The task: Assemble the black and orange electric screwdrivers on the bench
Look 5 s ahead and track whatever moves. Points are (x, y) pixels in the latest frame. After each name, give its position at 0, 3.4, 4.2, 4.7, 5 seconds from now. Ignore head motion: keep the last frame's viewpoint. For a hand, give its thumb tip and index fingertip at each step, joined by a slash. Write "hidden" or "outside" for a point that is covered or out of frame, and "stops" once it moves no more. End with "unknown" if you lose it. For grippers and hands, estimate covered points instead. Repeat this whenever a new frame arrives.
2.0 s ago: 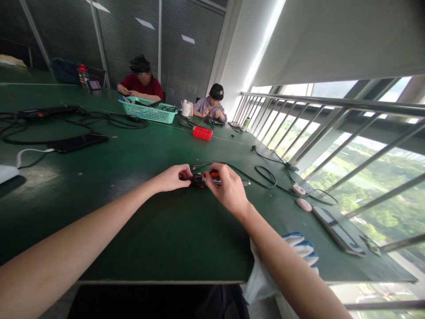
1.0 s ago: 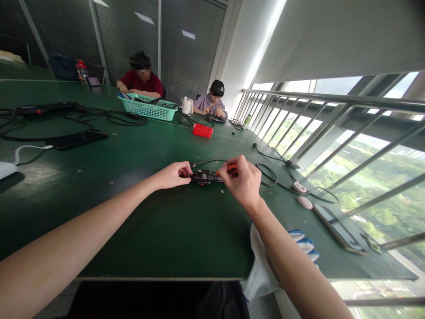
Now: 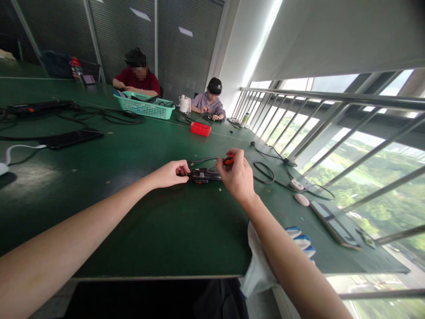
orange-handled manual screwdriver: (227, 163) (262, 145) (230, 161) (226, 168) (212, 170)
black corded electric screwdriver: (209, 176) (222, 165) (214, 173) (210, 175) (209, 175)
right hand: (222, 162)/(227, 154) (260, 157)/(253, 152) (224, 160)/(229, 157) (216, 167)/(224, 162) (205, 172)/(211, 167)

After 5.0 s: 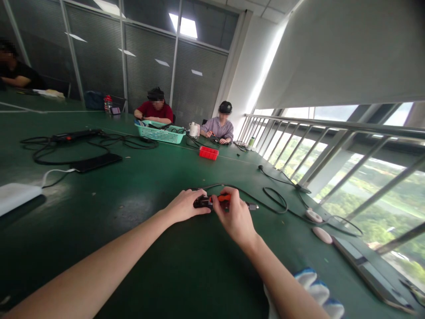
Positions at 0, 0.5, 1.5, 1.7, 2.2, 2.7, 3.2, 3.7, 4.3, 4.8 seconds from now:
orange-handled manual screwdriver: (222, 198) (219, 198) (235, 197) (233, 197) (239, 195) (242, 191) (223, 200) (227, 199) (238, 198) (239, 194)
right hand: (215, 200)/(221, 195) (217, 203)/(219, 194) (231, 197)/(233, 194) (229, 197)/(232, 193) (233, 194)/(240, 188) (231, 194)/(242, 186) (215, 201)/(222, 194) (222, 201)/(227, 195) (230, 198)/(236, 189) (233, 193)/(240, 188)

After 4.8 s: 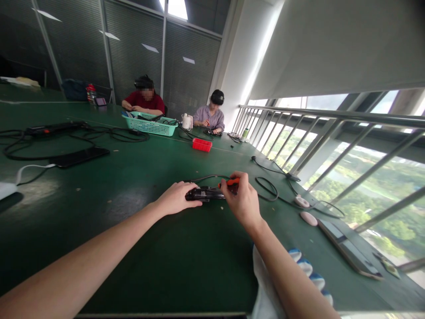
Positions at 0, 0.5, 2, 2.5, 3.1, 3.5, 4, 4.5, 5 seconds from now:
orange-handled manual screwdriver: (230, 183) (224, 191) (227, 187) (230, 188) (230, 185) (228, 186) (217, 190) (209, 194) (238, 187)
right hand: (224, 183)/(231, 178) (216, 189)/(223, 186) (219, 189)/(224, 185) (222, 188)/(228, 179) (224, 184)/(229, 179) (223, 184)/(226, 177) (210, 192)/(215, 187) (205, 200)/(207, 190) (227, 188)/(235, 182)

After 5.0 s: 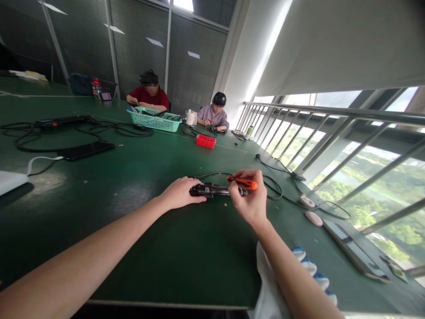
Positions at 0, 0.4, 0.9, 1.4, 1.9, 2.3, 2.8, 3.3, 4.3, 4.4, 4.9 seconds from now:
orange-handled manual screwdriver: (243, 183) (233, 184) (233, 184) (236, 182) (228, 186) (220, 188) (217, 189) (236, 186) (237, 182) (241, 180) (235, 180)
right hand: (232, 184)/(240, 178) (226, 189)/(231, 178) (229, 184)/(234, 176) (228, 179)/(236, 176) (221, 184)/(228, 181) (214, 188)/(219, 185) (212, 190)/(215, 187) (229, 184)/(234, 182) (229, 182)/(235, 176) (232, 180)/(240, 175) (228, 182)/(233, 176)

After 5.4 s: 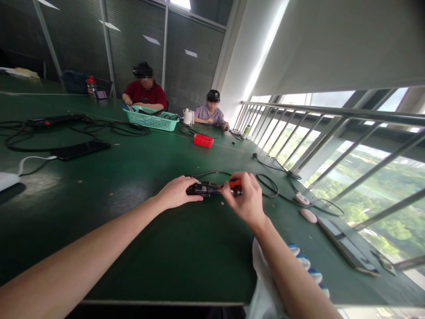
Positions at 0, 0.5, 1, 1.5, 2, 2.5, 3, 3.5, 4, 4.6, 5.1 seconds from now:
orange-handled manual screwdriver: (233, 184) (229, 179) (215, 187) (213, 186) (227, 182) (231, 181) (234, 186) (226, 182) (219, 187) (259, 186) (263, 185)
black corded electric screwdriver: (212, 190) (212, 189) (210, 190) (209, 191) (211, 189) (212, 189) (212, 189) (212, 190) (212, 189) (264, 194) (270, 198)
left hand: (202, 200)/(200, 187) (203, 200)/(199, 187) (203, 199)/(199, 186) (203, 199)/(198, 189) (203, 199)/(200, 187) (203, 200)/(200, 187) (203, 199)/(200, 187) (202, 199)/(198, 187) (204, 196)/(202, 186) (204, 194)/(200, 176) (202, 194)/(199, 177)
right hand: (226, 183)/(230, 183) (223, 183)/(229, 174) (208, 187)/(212, 182) (207, 191)/(212, 180) (219, 183)/(226, 178) (227, 179)/(232, 175) (226, 183)/(231, 180) (220, 188)/(223, 176) (214, 196)/(212, 181) (251, 193)/(255, 189) (254, 193)/(262, 188)

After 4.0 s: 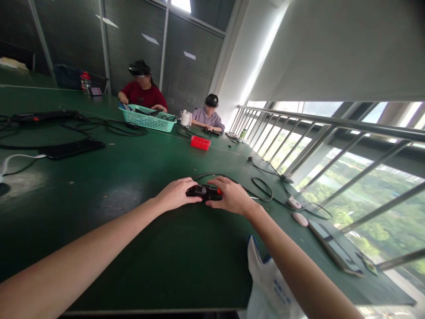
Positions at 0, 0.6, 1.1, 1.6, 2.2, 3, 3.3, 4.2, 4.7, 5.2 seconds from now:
orange-handled manual screwdriver: (217, 191) (255, 190) (259, 189) (258, 190) (255, 190) (260, 170) (262, 174) (254, 190) (226, 189) (212, 195)
black corded electric screwdriver: (212, 193) (261, 199) (267, 202) (266, 204) (265, 204) (264, 208) stops
black screwdriver casing half: hidden hidden hidden hidden hidden hidden hidden (256, 198) (230, 198) (206, 195)
left hand: (202, 199)/(199, 190) (202, 197)/(198, 179) (199, 197)/(197, 180) (200, 198)/(197, 180) (199, 198)/(197, 180) (189, 187)/(183, 178) (183, 183)/(177, 176) (183, 183)/(177, 176) (192, 196)/(193, 177) (189, 180)/(190, 182)
right hand: (212, 199)/(209, 184) (247, 197)/(251, 193) (250, 196)/(258, 192) (248, 198)/(253, 192) (247, 200)/(253, 193) (254, 170)/(259, 167) (259, 172)/(263, 171) (244, 198)/(253, 196) (218, 192)/(220, 185) (203, 205)/(205, 191)

